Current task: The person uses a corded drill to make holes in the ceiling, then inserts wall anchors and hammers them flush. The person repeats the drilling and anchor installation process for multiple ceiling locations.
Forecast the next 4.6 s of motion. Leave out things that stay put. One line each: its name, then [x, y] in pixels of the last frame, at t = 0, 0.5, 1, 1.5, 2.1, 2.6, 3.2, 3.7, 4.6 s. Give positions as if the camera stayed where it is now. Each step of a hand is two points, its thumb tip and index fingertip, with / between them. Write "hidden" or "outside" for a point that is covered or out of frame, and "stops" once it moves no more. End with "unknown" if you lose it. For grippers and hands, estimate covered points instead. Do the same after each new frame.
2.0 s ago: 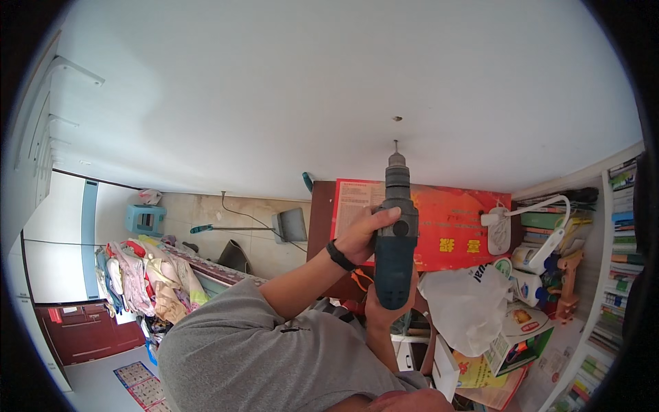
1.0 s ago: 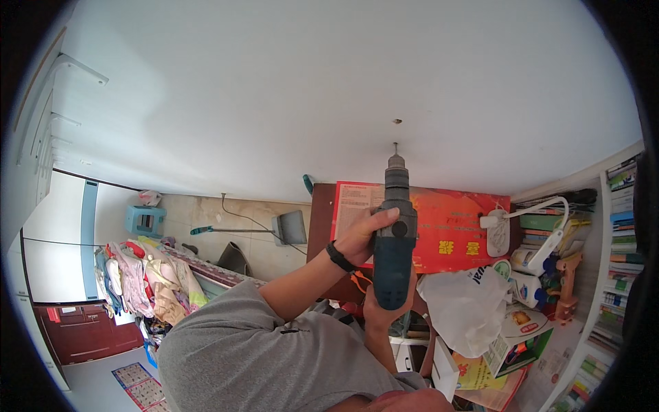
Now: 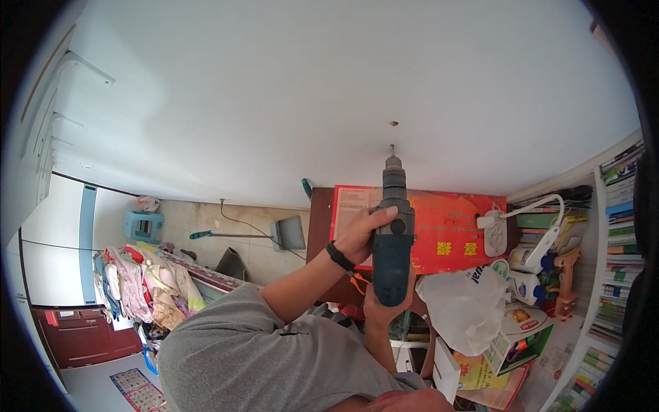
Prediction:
corded power drill: [392, 235] [392, 234] [391, 230] [391, 230] [392, 229] [384, 239] [387, 311] [430, 317] [500, 249]
left hand: [393, 206]/[404, 212] [392, 206]/[406, 211] [382, 200]/[400, 207] [378, 203]/[402, 206] [380, 201]/[400, 205] [370, 209]/[395, 213] [389, 302]/[408, 300] [430, 305]/[447, 304] [509, 227]/[511, 228]
right hand: [373, 278]/[405, 257] [373, 278]/[405, 257] [372, 277]/[403, 254] [372, 276]/[403, 254] [372, 274]/[404, 253] [369, 283]/[402, 262] [363, 344]/[394, 331] [390, 348]/[423, 332] [470, 286]/[487, 270]

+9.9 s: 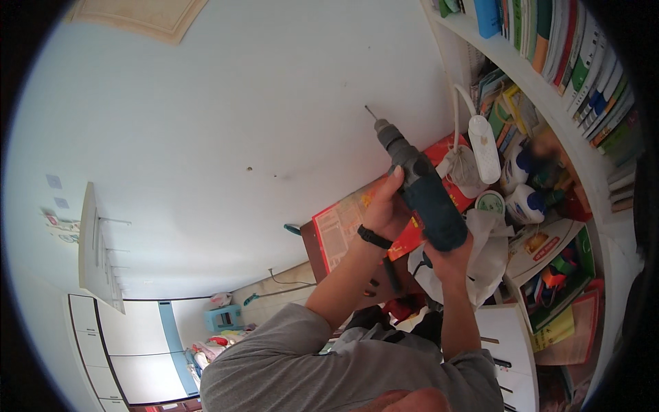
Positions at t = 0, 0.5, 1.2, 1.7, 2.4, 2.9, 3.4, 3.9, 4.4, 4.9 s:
left hand: [397, 166]/[416, 159] [395, 172]/[412, 162] [394, 172]/[412, 164] [388, 170]/[407, 165] [385, 170]/[407, 163] [384, 168]/[407, 161] [385, 166]/[407, 158] [377, 176]/[381, 167] [203, 133]/[206, 115] [204, 141]/[206, 121]
right hand: [426, 239]/[437, 211] [425, 242]/[437, 212] [425, 246]/[435, 212] [418, 248]/[430, 214] [419, 247]/[430, 215] [419, 248]/[431, 213] [417, 248]/[429, 218] [419, 240]/[431, 208] [423, 248]/[440, 215] [425, 253]/[445, 217]

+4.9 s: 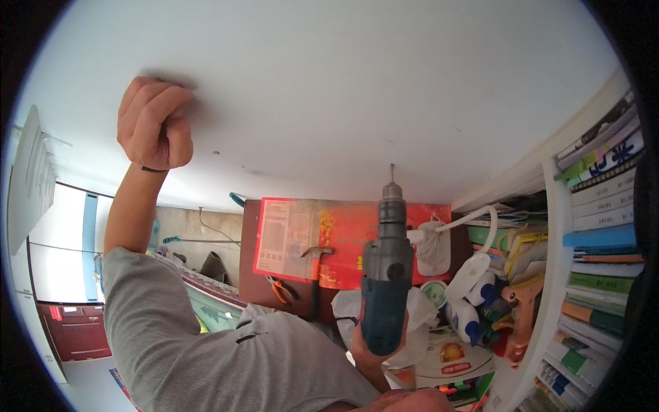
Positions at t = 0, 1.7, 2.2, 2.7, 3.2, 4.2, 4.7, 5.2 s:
corded power drill: [387, 270] [396, 272] [402, 261] [405, 264] [406, 262] [407, 264] stops
left hand: [171, 112]/[181, 88] [172, 112]/[182, 94] [172, 107]/[183, 90] [174, 106]/[187, 88] [187, 99]/[193, 96] [178, 104]/[180, 104] [177, 104]/[177, 105] [189, 95]/[191, 91]
right hand: [359, 322]/[394, 301] [364, 322]/[400, 304] [373, 316]/[413, 299] [365, 318]/[396, 297] [367, 315]/[388, 290] [368, 316]/[386, 292] [367, 316]/[387, 293] [365, 316]/[392, 295]

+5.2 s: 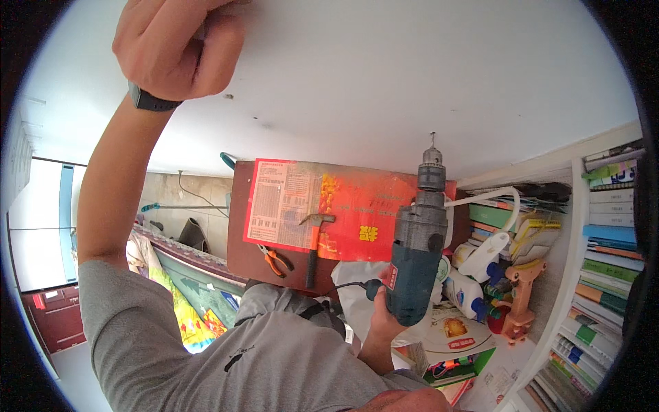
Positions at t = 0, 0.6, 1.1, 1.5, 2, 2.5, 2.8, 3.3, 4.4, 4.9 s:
corded power drill: [420, 239] [411, 233] [411, 230] [414, 230] [415, 228] [416, 219] [417, 219] [418, 220] [424, 237] [425, 233]
left hand: [223, 0]/outside [193, 15]/outside [194, 17]/outside [200, 15]/outside [203, 17]/outside [211, 15]/[229, 3] [218, 14]/[236, 0] [218, 14]/outside [223, 8]/outside [220, 8]/outside
right hand: [375, 290]/[403, 267] [376, 293]/[404, 273] [381, 286]/[397, 273] [380, 287]/[397, 274] [383, 283]/[404, 272] [380, 274]/[414, 258] [383, 276]/[416, 258] [387, 275]/[409, 260] [385, 294]/[419, 284] [388, 298]/[425, 279]

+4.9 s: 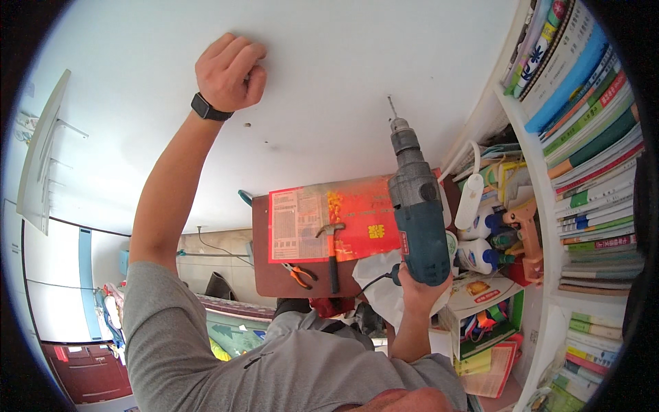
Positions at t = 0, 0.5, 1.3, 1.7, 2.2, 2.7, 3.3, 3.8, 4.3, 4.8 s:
right hand: [402, 266]/[430, 243] [403, 261]/[422, 242] [403, 263]/[425, 242] [403, 263]/[425, 240] [402, 264]/[427, 244] [399, 265]/[421, 238] [396, 264]/[417, 244] [402, 267]/[419, 240] [393, 269]/[424, 249] [392, 272]/[434, 254]

